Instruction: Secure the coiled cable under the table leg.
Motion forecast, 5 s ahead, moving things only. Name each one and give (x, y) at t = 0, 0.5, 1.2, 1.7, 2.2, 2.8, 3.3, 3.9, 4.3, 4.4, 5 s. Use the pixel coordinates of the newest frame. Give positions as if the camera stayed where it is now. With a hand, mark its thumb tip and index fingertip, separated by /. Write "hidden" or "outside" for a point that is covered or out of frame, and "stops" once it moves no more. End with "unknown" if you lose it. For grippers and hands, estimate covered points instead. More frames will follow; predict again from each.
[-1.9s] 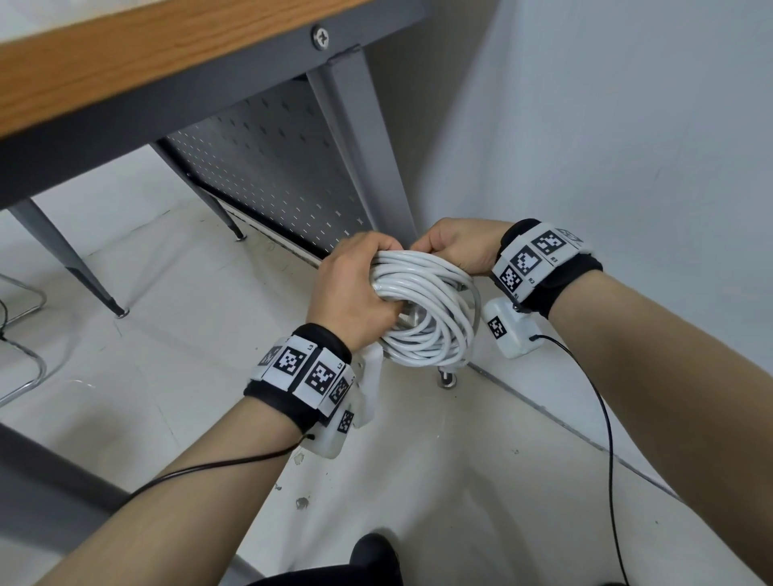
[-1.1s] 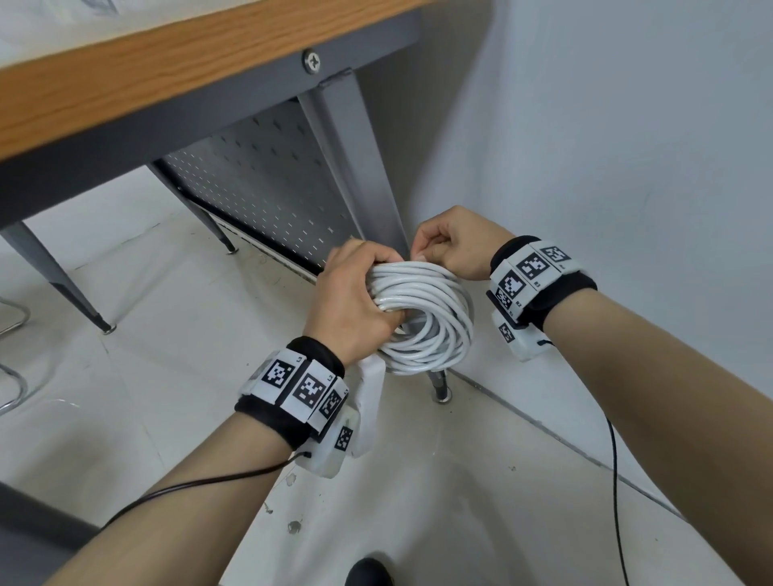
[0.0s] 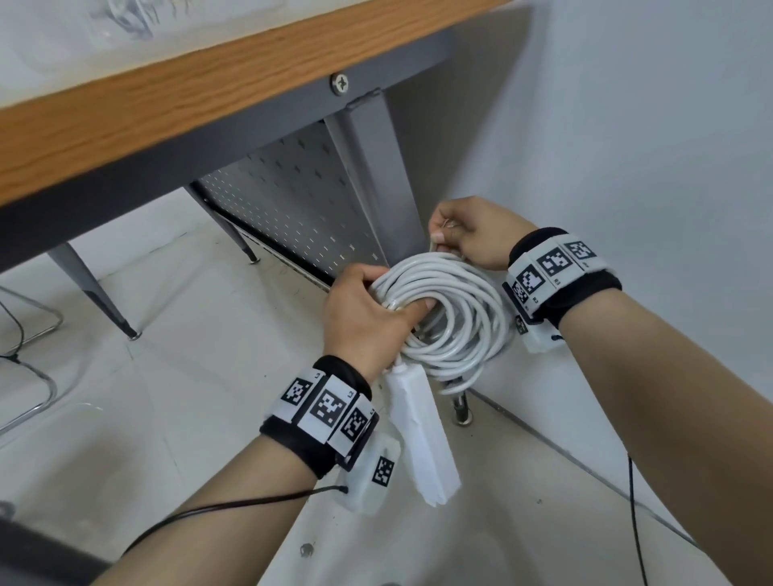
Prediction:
coiled white cable with power strip: (442, 318) (434, 322) (449, 326) (454, 325) (449, 317) (439, 327) (441, 330) (439, 318) (429, 315) stops
clear plastic tie strip: (435, 245) (449, 249) (471, 255) (473, 229) (445, 224) (427, 246) (424, 247) (416, 241) (416, 242) (416, 237) (409, 246)
left hand: (434, 302)/(393, 272) (424, 310)/(387, 276) (437, 320)/(406, 279) (436, 318)/(405, 279) (437, 305)/(415, 270) (434, 312)/(404, 288) (437, 313)/(405, 286) (426, 295)/(383, 271) (425, 291)/(391, 257) (422, 291)/(391, 256) (373, 264)/(368, 276)
right hand: (432, 236)/(432, 244) (435, 260)/(441, 277) (464, 234)/(462, 250) (468, 202)/(465, 210) (435, 186)/(426, 204) (445, 216)/(426, 207) (430, 220)/(411, 209) (442, 285)/(417, 201) (428, 287)/(420, 208) (430, 283)/(421, 208) (433, 283)/(422, 218)

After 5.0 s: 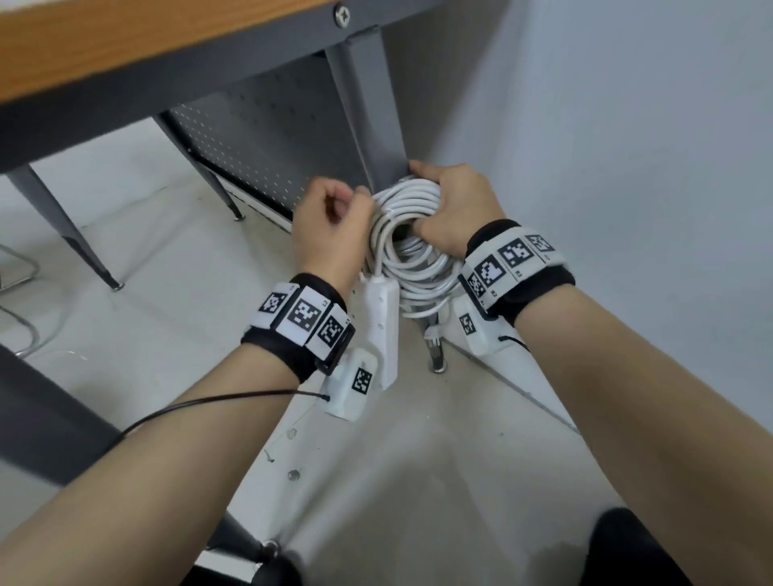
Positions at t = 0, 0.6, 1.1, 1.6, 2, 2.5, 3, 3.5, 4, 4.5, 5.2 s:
coiled white cable with power strip: (411, 248) (411, 247) (407, 244) (413, 239) (418, 237) (429, 233) (435, 228) (429, 238) (428, 240) (430, 243) (434, 246)
clear plastic tie strip: (399, 182) (393, 185) (393, 180) (394, 181) (397, 178) (439, 163) (437, 150) (431, 191) (469, 211) (476, 242) (445, 174)
left hand: (366, 194)/(361, 205) (369, 209)/(364, 225) (390, 222)/(361, 198) (407, 224)/(381, 206) (408, 222)/(378, 205) (423, 221)/(384, 206) (429, 215)/(392, 207) (429, 222)/(387, 214) (426, 222)/(384, 212) (430, 223)/(387, 211) (429, 233)/(386, 213)
right hand: (418, 220)/(411, 161) (419, 222)/(408, 163) (413, 222)/(410, 162) (412, 222)/(405, 165) (411, 221)/(406, 157) (446, 155)/(438, 145) (443, 130)/(433, 133) (449, 197)/(433, 211) (456, 177)/(455, 218) (460, 226)/(462, 226) (478, 174)/(446, 160)

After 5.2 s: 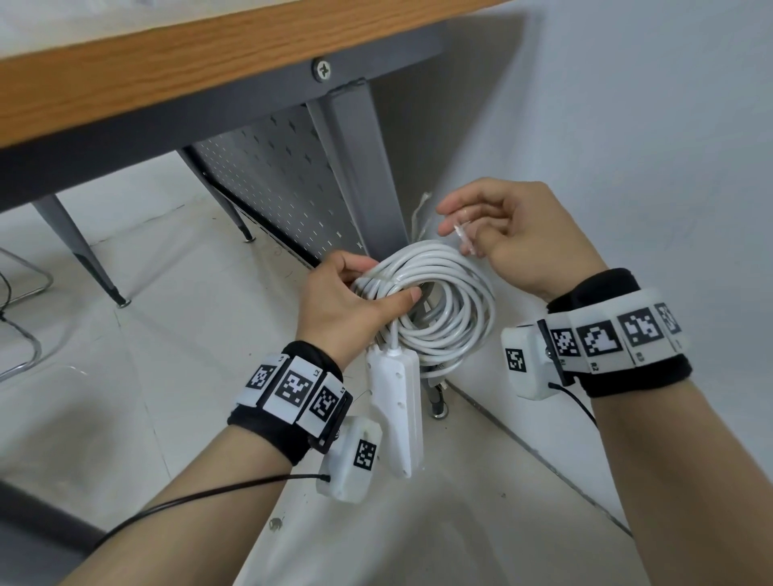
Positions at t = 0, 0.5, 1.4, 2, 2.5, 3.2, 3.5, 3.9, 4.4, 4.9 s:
coiled white cable with power strip: (426, 306) (427, 309) (426, 316) (424, 318) (421, 322) (422, 317) (421, 327) (419, 347) (435, 353) (477, 369)
clear plastic tie strip: (441, 230) (441, 238) (403, 279) (396, 282) (390, 290) (366, 285) (373, 293) (362, 318) (355, 364) (322, 387)
left hand: (421, 292)/(376, 266) (422, 299)/(378, 268) (426, 305)/(380, 271) (414, 301)/(402, 268) (377, 280)/(381, 284) (313, 262)/(324, 249) (357, 320)/(377, 282) (344, 338)/(371, 341) (333, 312)/(347, 299) (300, 312)/(303, 314)
right hand: (478, 231)/(441, 216) (452, 226)/(451, 214) (401, 256)/(422, 182) (426, 308)/(413, 262) (422, 312)/(410, 270) (436, 312)/(415, 268) (441, 324)/(416, 282) (438, 345)/(410, 302) (448, 350)/(427, 305) (495, 365)/(471, 324)

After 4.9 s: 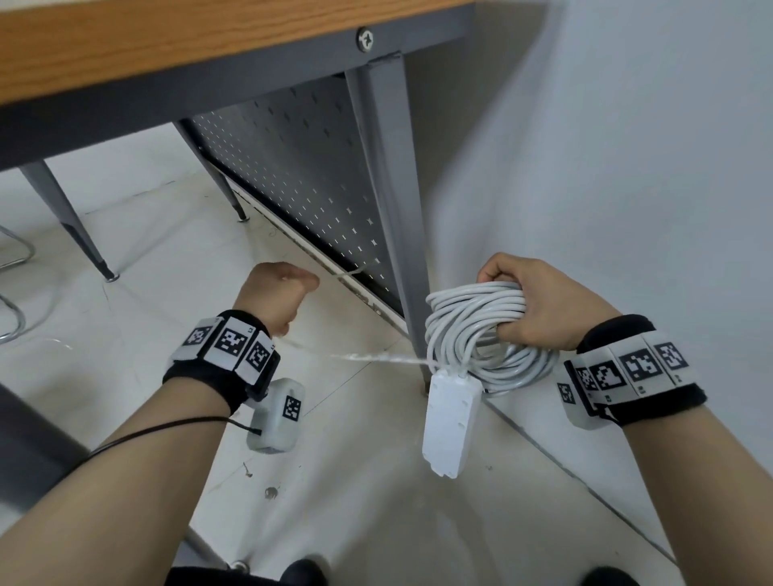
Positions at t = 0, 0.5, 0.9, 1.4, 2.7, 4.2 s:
coiled white cable with power strip: (483, 337) (480, 341) (484, 345) (459, 343) (433, 318) (437, 323)
clear plastic tie strip: (332, 354) (320, 373) (135, 212) (324, 268) (419, 381) (403, 385)
left hand: (313, 282)/(316, 284) (236, 294)/(268, 284) (178, 294)/(151, 236) (282, 278)/(305, 272) (447, 359)/(464, 341) (437, 285)/(459, 316)
right hand: (499, 334)/(479, 295) (488, 339)/(477, 296) (498, 339)/(480, 303) (471, 335)/(457, 301) (429, 315)/(445, 278) (448, 274)/(451, 304)

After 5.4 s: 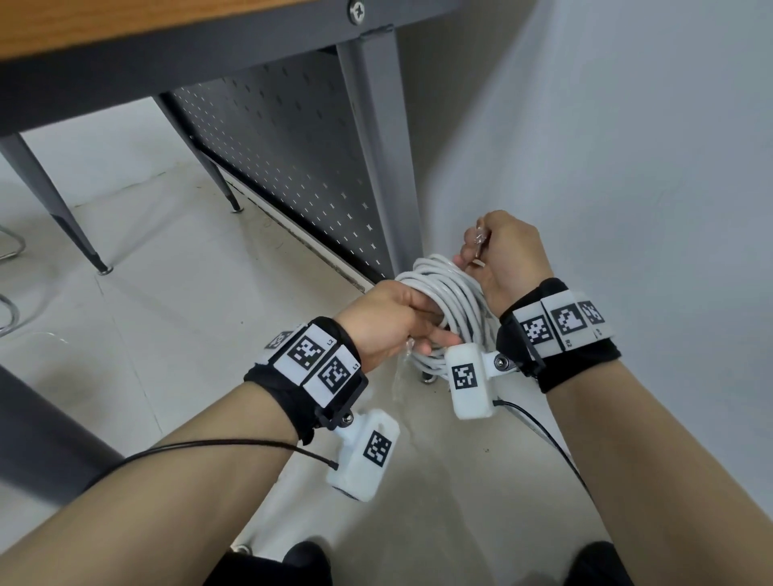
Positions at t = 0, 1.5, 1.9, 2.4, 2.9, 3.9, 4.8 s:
coiled white cable with power strip: (447, 308) (444, 304) (435, 301) (426, 335) (444, 309) (435, 332) (437, 338)
clear plastic tie strip: (408, 356) (397, 276) (396, 238) (374, 285) (376, 287) (361, 282) (368, 287)
left hand: (429, 337)/(453, 323) (406, 248)/(414, 247) (356, 188)/(379, 213) (321, 179)/(334, 192) (329, 186)/(359, 191) (327, 200)/(339, 192) (345, 212)/(356, 194)
right hand: (481, 233)/(479, 231) (465, 222)/(440, 219) (446, 221)/(429, 207) (447, 234)/(438, 217) (448, 199)/(441, 188) (424, 181)/(423, 178) (422, 192)/(419, 185)

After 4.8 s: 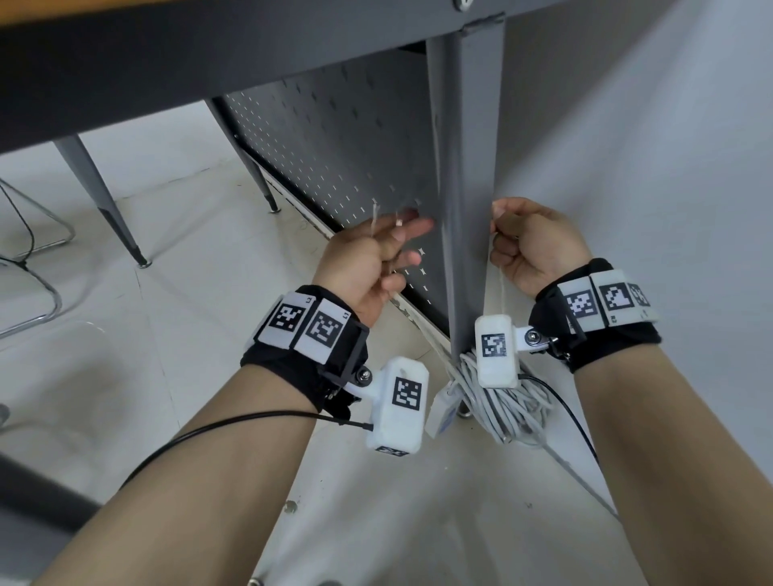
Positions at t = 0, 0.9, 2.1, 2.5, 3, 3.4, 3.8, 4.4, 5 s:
coiled white cable with power strip: (501, 399) (501, 411) (492, 404) (487, 406) stops
clear plastic tie strip: (420, 326) (429, 354) (428, 360) (430, 354) (421, 353) (422, 350) (421, 352) (416, 343) (424, 349)
left hand: (402, 240)/(416, 220) (404, 231)/(423, 231) (413, 249)/(421, 245) (404, 240)/(416, 235) (405, 270)/(410, 270) (403, 281)/(411, 272) (406, 272)/(414, 275) (409, 272)/(411, 256) (417, 255)/(416, 254)
right hand: (491, 217)/(491, 211) (492, 250)/(484, 237) (488, 256)/(462, 243) (454, 246)/(446, 243) (460, 256)/(458, 254) (460, 265)/(456, 262) (462, 264)/(458, 260) (454, 261)/(449, 259) (455, 258)/(451, 258)

